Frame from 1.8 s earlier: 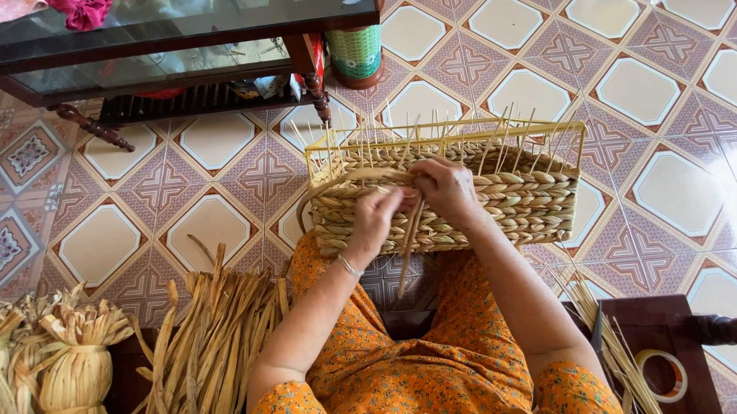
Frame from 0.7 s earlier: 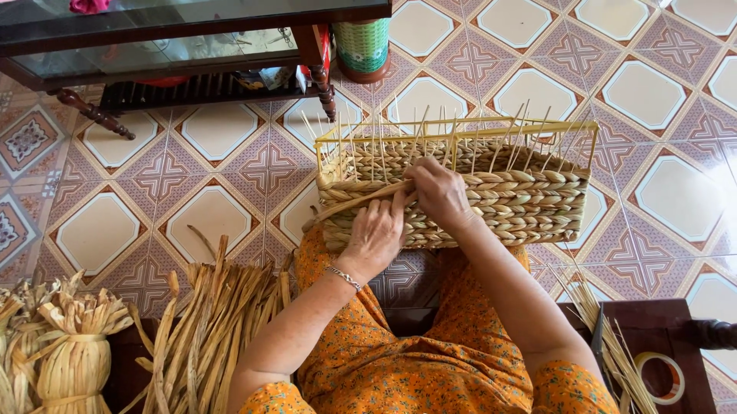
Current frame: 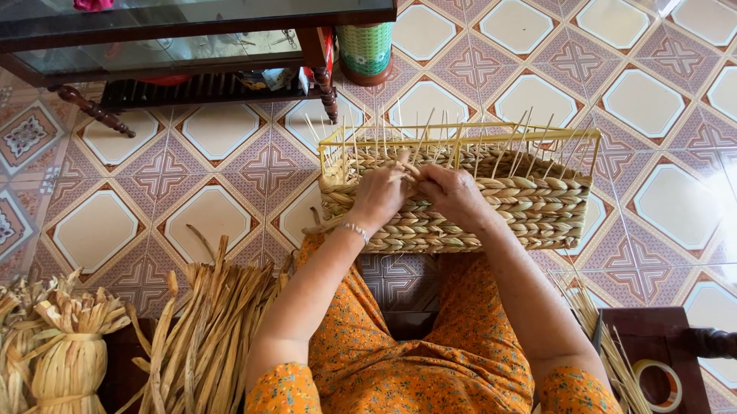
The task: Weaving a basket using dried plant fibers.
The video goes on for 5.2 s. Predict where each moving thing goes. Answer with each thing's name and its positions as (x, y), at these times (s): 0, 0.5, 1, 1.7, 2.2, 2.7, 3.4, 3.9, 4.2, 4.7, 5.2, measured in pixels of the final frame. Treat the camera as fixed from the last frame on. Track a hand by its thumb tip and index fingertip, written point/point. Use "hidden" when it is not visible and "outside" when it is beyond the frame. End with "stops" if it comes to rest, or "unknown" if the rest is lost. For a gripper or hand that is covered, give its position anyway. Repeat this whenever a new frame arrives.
dried fiber strand: (403, 173) (343, 242) (391, 220) (387, 213) (360, 236) (376, 236) (363, 242) (384, 230) (402, 218) (401, 215) (369, 204)
short dried fiber strand: (340, 193) (365, 188) (388, 193) (368, 189) (367, 195) (376, 202) (372, 208) (385, 205) hidden hidden hidden
long wide dried fiber strand: hidden hidden hidden hidden hidden hidden (242, 292) (284, 261) (312, 237) (309, 239) (358, 217)
left hand: (399, 171)/(406, 161) (410, 203)/(414, 201) (376, 193)/(373, 194) (366, 223)/(366, 215) (313, 237)/(305, 235) (341, 234)/(335, 220) (246, 259)/(245, 259) (371, 202)/(370, 191) (407, 199)/(402, 193) (397, 206)/(398, 198) (348, 225)/(337, 222)
right hand: (421, 183)/(421, 186) (411, 176)/(413, 169) (409, 176)/(414, 178) (401, 174)/(398, 171) (411, 170)/(422, 155) (416, 180)/(420, 176) (410, 185)/(413, 181) (417, 189)/(421, 183) (419, 203)/(424, 198) (411, 179)/(419, 180) (403, 184)/(401, 185)

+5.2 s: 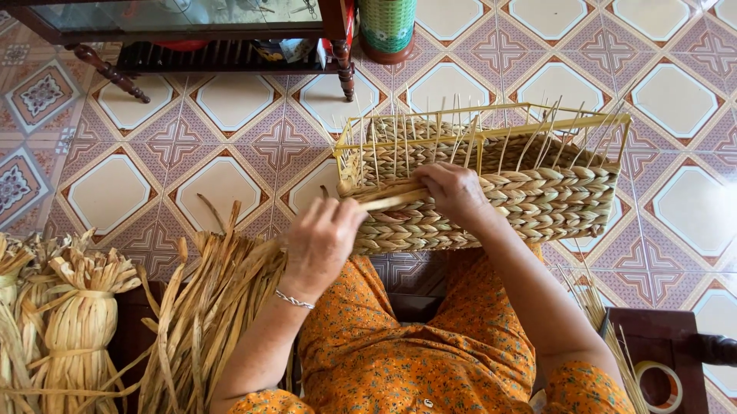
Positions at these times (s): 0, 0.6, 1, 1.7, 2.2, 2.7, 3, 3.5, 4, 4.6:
dried fiber strand: (386, 192) (407, 162) (397, 216) (363, 250) (380, 207) (332, 212) (316, 234) (387, 220) (361, 257) (342, 278)
long wide dried fiber strand: (374, 205) (363, 151) (351, 169) (370, 200) (368, 200) (318, 149) (329, 157) (327, 181) (324, 218) (315, 217)
left hand: (364, 212)/(353, 208) (408, 165)/(406, 147) (390, 183)/(406, 190) (365, 204)/(360, 209) (368, 221)/(367, 213) (399, 202)/(402, 196) (402, 167)/(402, 157) (409, 213)/(408, 204) (365, 211)/(359, 211) (377, 217)/(380, 205)
right hand: (422, 173)/(419, 174) (427, 181)/(423, 177) (419, 170)/(417, 167) (417, 169)/(421, 173) (414, 176)/(405, 173) (414, 177)/(415, 176) (418, 180)/(414, 177) (402, 178)/(403, 177) (399, 173)/(409, 180) (393, 176)/(394, 174)

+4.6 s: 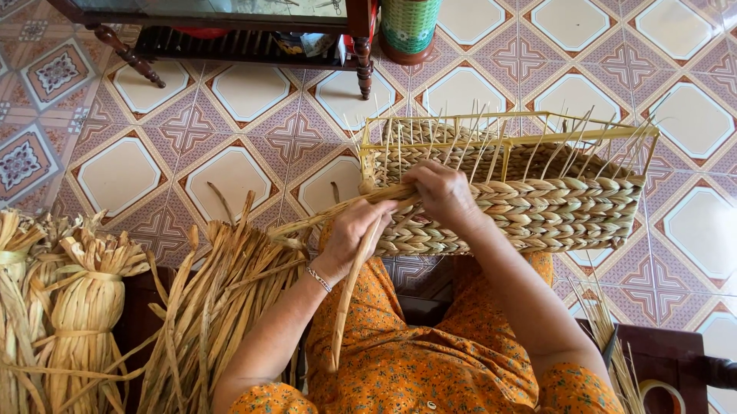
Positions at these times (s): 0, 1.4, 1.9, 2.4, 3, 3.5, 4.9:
dried fiber strand: (351, 276) (393, 240) (279, 167) (306, 232) (372, 197) (380, 186) (357, 240)
long wide dried fiber strand: (328, 214) (377, 200) (362, 254) (364, 259) (315, 221) (362, 194) (294, 202)
left hand: (391, 218)/(394, 207) (397, 203)/(409, 202) (375, 188)/(362, 155) (373, 203)/(370, 197) (343, 204)/(345, 198) (394, 170)/(391, 174) (222, 181)/(278, 169)
right hand: (409, 179)/(410, 176) (417, 181)/(422, 182) (407, 187)/(407, 191) (407, 177)/(414, 185) (403, 186)/(401, 177) (407, 187)/(406, 183) (395, 176)/(406, 174)

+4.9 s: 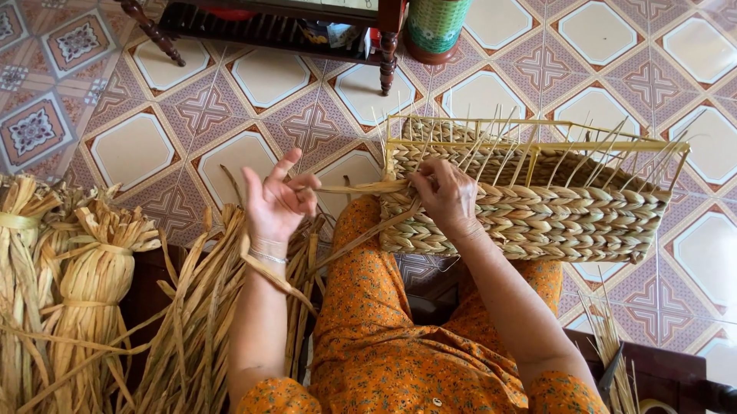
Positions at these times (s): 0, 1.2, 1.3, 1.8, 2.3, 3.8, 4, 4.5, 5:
dried fiber strand: (368, 233) (387, 225) (385, 213) (364, 131) (435, 106) (328, 179) (410, 314) (424, 189) (482, 250)
long wide dried fiber strand: (311, 190) (360, 199) (360, 198) (380, 188) (360, 221) (352, 214) (352, 214) (351, 214) (333, 190)
left hand: (245, 163)/(300, 156) (364, 237)/(364, 232) (372, 224)/(364, 229) (392, 188)/(394, 182) (384, 167)/(392, 153) (298, 170)/(311, 176) (377, 208)/(376, 206) (394, 204)/(365, 180) (370, 180)/(370, 176)
right hand: (411, 173)/(423, 172) (399, 186)/(398, 180) (401, 184)/(399, 177) (406, 169)/(409, 158) (389, 182)/(396, 178) (445, 178)/(439, 172) (439, 174)/(431, 177) (417, 191)/(418, 186) (428, 191)/(434, 195)

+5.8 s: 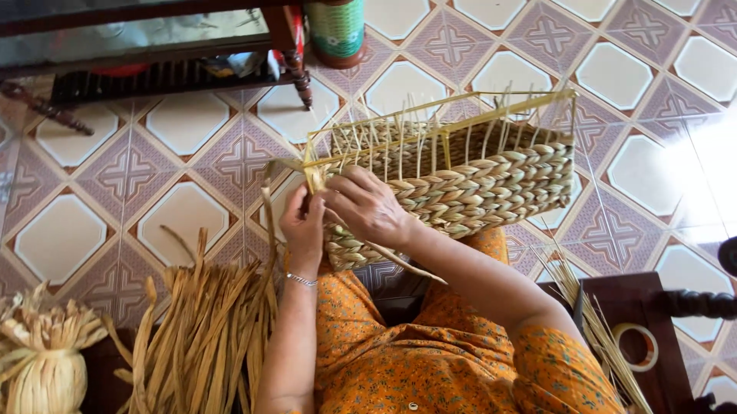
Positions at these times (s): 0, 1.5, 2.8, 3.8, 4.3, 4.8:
woven basket with wire frame: (447, 176) (445, 173) (455, 163) (448, 171) stops
dried fiber strand: (391, 255) (390, 287) (443, 236) (348, 194) (368, 212) (441, 219)
long wide dried fiber strand: (282, 167) (312, 189) (375, 247) (393, 275) (377, 285) (347, 236)
left hand: (320, 194)/(321, 188) (315, 196)/(320, 194) (320, 192)/(326, 191) (321, 190)/(324, 188) (320, 188)/(323, 187) (332, 194)/(338, 184)
right hand: (325, 207)/(322, 189) (325, 192)/(334, 186) (347, 275)/(356, 284) (359, 201)/(369, 195) (380, 213)/(377, 214) (362, 244)/(371, 242)

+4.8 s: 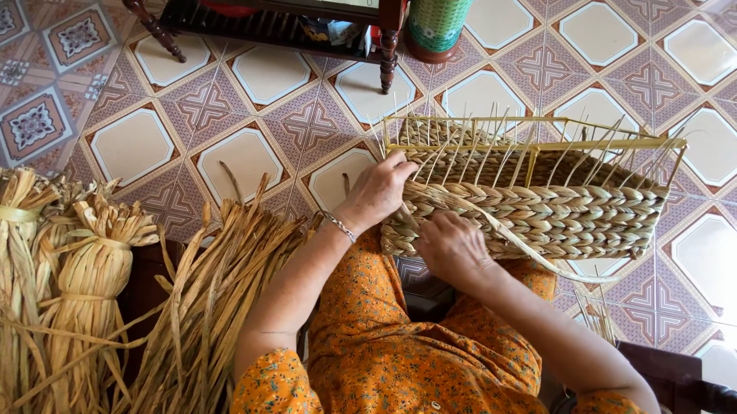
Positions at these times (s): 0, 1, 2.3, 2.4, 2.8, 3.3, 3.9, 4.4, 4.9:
dried fiber strand: (507, 233) (458, 217) (478, 224) (461, 216) (441, 205) (476, 191) (476, 183) (456, 205) (587, 271)
long wide dried fiber strand: (411, 221) (427, 178) (563, 207) (569, 213) (560, 226) (460, 204) (508, 262) (544, 195) (469, 192)
left hand: (406, 178)/(415, 170) (403, 190)/(404, 195) (430, 191)/(427, 180) (420, 186)/(421, 185) (425, 170)/(426, 154) (429, 188)/(448, 175) (445, 190)/(456, 170) (439, 182)/(436, 181) (444, 173)/(454, 166)
right hand: (422, 233)/(432, 233) (438, 176)/(460, 176) (466, 178)/(478, 171) (444, 184)/(464, 173) (452, 195)/(467, 185) (494, 194)/(506, 196) (501, 178)/(501, 185) (459, 183)/(479, 181) (493, 206)/(490, 197)

